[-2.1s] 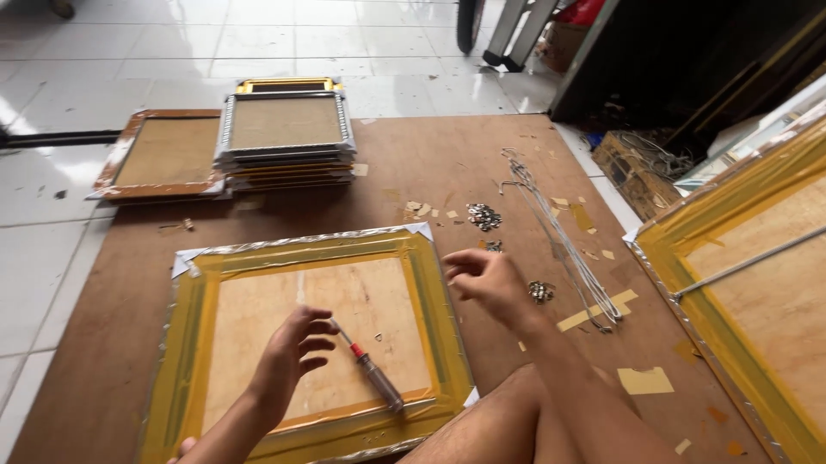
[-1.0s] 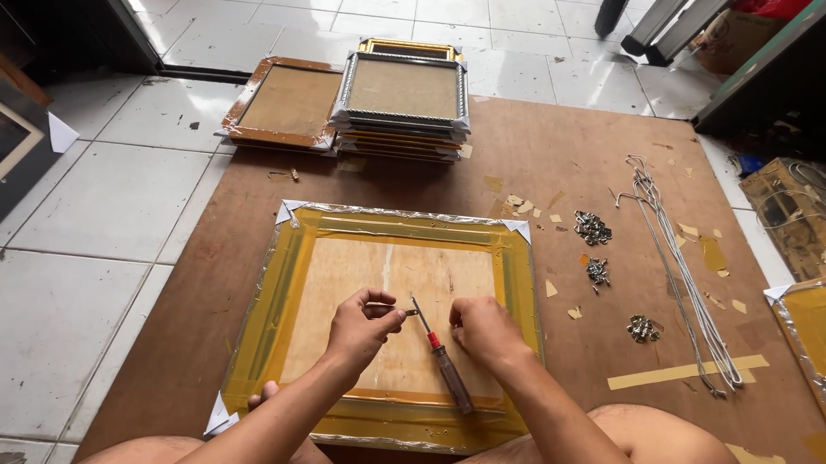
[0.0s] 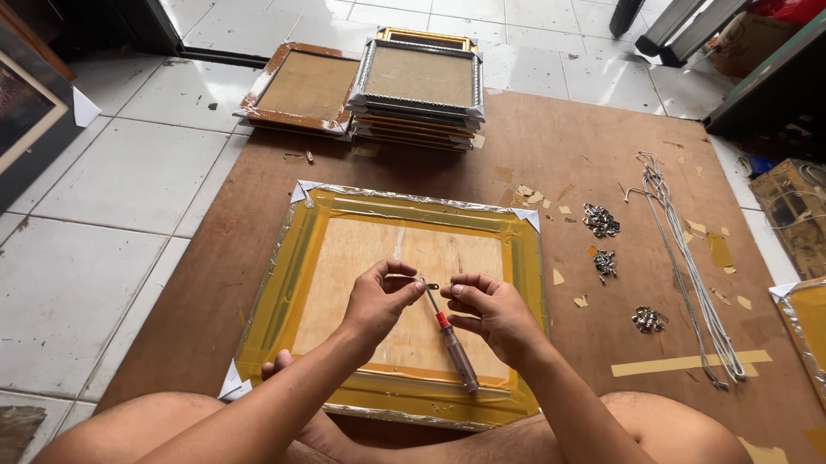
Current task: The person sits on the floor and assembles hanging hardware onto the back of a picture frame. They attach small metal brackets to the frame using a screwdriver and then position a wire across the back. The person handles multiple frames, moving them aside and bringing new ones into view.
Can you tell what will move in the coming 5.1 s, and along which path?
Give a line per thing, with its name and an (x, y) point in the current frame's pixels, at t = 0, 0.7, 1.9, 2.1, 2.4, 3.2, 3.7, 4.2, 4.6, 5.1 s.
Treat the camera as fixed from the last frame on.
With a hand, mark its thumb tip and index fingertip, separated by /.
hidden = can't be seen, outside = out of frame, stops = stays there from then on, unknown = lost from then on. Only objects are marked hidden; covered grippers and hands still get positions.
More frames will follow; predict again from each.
small metal hanger bracket: (431, 286) (434, 288) (440, 287) (439, 288) (437, 292) (439, 283) (436, 286) (432, 292) (444, 286) (659, 231)
left hand: (424, 284)/(414, 271) (427, 287)/(416, 274) (436, 295)/(421, 270) (436, 293)/(415, 265) (431, 297)/(409, 271) (428, 281)/(407, 264) (433, 282)/(410, 265) (427, 290)/(404, 278) (407, 270)/(408, 277) (415, 274)/(414, 280)
right hand: (453, 290)/(450, 281) (443, 294)/(439, 281) (443, 288)/(462, 280) (442, 289)/(461, 283) (439, 293)/(431, 278) (442, 282)/(441, 284) (438, 285)/(438, 287) (435, 290)/(428, 295) (453, 288)/(449, 291) (667, 226)/(665, 230)

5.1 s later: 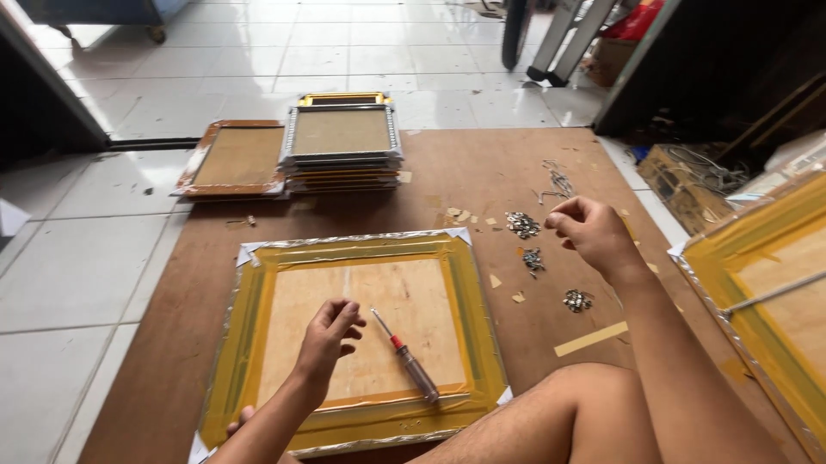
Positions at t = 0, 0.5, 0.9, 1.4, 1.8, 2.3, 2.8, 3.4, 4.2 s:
red-collared screwdriver: (407, 358) (407, 358) (407, 358) (407, 358) (407, 358) (415, 345) (521, 312) (524, 300) (524, 300)
framed flower painting with yellow-taped back: (357, 335) (357, 335) (357, 335) (357, 335) (357, 335) (357, 335) (357, 335) (357, 335) (362, 298)
small metal hanger bracket: (546, 224) (591, 282) (577, 290) hidden hidden hidden hidden hidden hidden
left hand: (355, 305)/(357, 312) (367, 320)/(368, 318) (361, 326)/(363, 322) (368, 310)/(365, 303) (333, 313)/(308, 295) (391, 378)/(397, 353) (366, 376)/(373, 337) (363, 459)/(410, 367) (361, 404)/(419, 355)
right hand: (550, 219)/(550, 223) (600, 279)/(591, 279) (579, 290)/(577, 289) (595, 284)/(583, 293) (474, 307)/(476, 303) (412, 364)/(420, 345) (511, 322)/(527, 310) (475, 297)/(489, 319) (487, 269)/(480, 278)

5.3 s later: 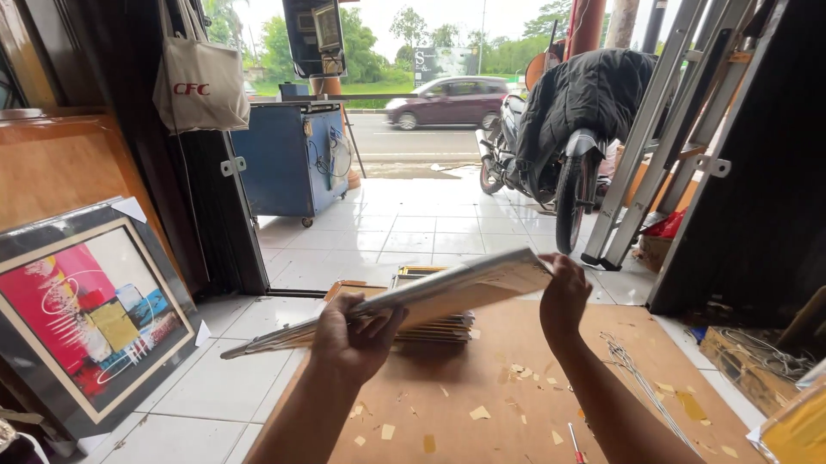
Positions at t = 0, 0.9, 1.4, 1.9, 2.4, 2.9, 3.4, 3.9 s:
framed flower painting with yellow-taped back: (410, 299) (436, 375) (374, 339) (272, 308) (233, 335) (214, 338) (103, 313) (103, 313)
left hand: (358, 292)/(363, 306) (349, 393)/(367, 404) (272, 357)/(281, 356) (180, 366)/(208, 348) (131, 404)/(161, 389) (117, 396)/(148, 372) (114, 394)/(147, 369) (147, 390)/(182, 366)
right hand: (565, 263)/(542, 258) (525, 413)/(519, 416) (460, 351)/(458, 358) (307, 290)/(311, 292) (253, 305)/(259, 309) (230, 287)/(234, 295) (139, 232)/(126, 242) (150, 252)/(131, 270)

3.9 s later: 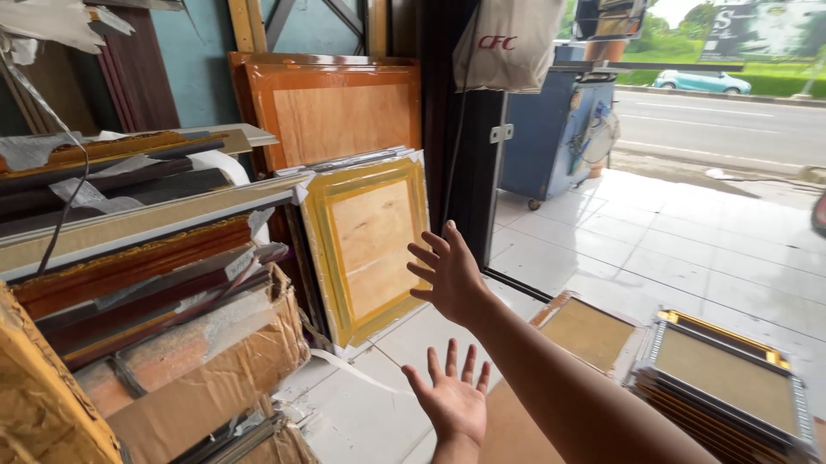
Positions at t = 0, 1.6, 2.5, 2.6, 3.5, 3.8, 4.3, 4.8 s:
right hand: (449, 223)/(419, 233) outside outside outside outside outside outside outside

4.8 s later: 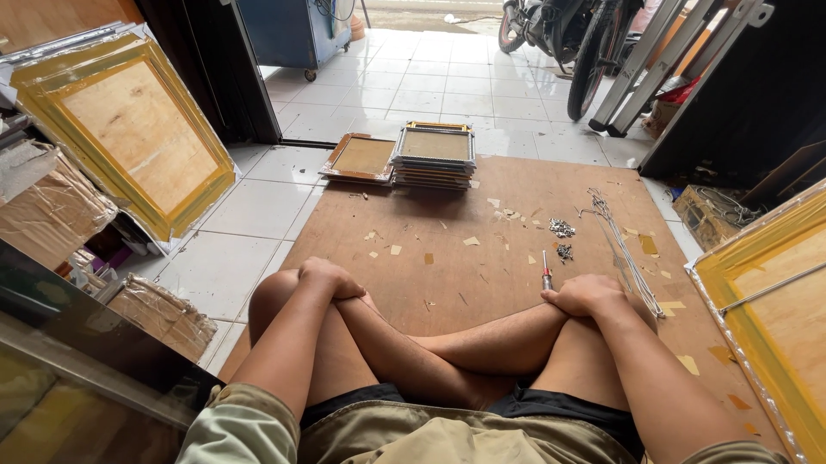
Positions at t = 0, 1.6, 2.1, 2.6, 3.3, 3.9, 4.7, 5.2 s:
left hand: (370, 293)/(337, 280) (380, 271)/(372, 241) unknown

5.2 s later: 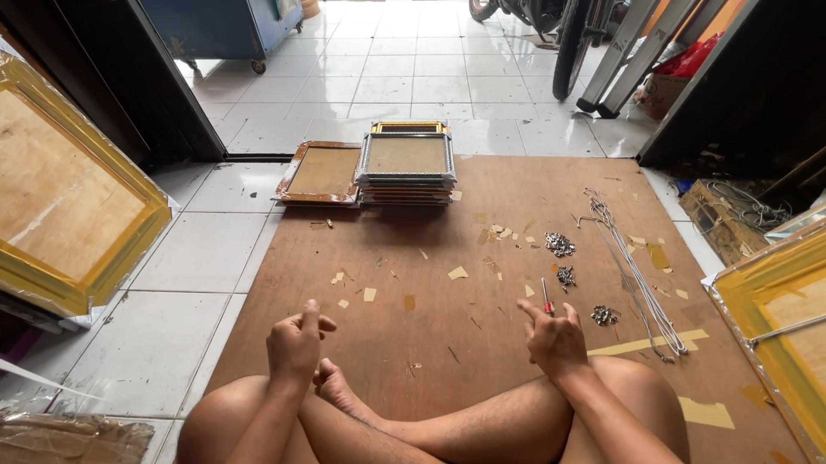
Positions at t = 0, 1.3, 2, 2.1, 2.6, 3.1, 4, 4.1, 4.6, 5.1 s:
yellow-taped frame with hanging wire: (778, 342) (778, 342) (778, 342) (778, 342) (778, 342) outside outside outside (453, 218) (409, 278)
left hand: (312, 304)/(333, 333) (335, 307)/(344, 295) (384, 306)/(385, 256) (420, 308)/(437, 259) (624, 298)/(722, 295) outside (669, 180)/(650, 109) (597, 167)/(536, 119) (280, 209)/(311, 214) (264, 216)/(283, 256)
right hand: (533, 323)/(523, 302) (549, 317)/(516, 316) (543, 315)/(534, 275) (576, 314)/(572, 274) outside outside outside outside (494, 83)/(518, 70) (544, 225)/(530, 241)

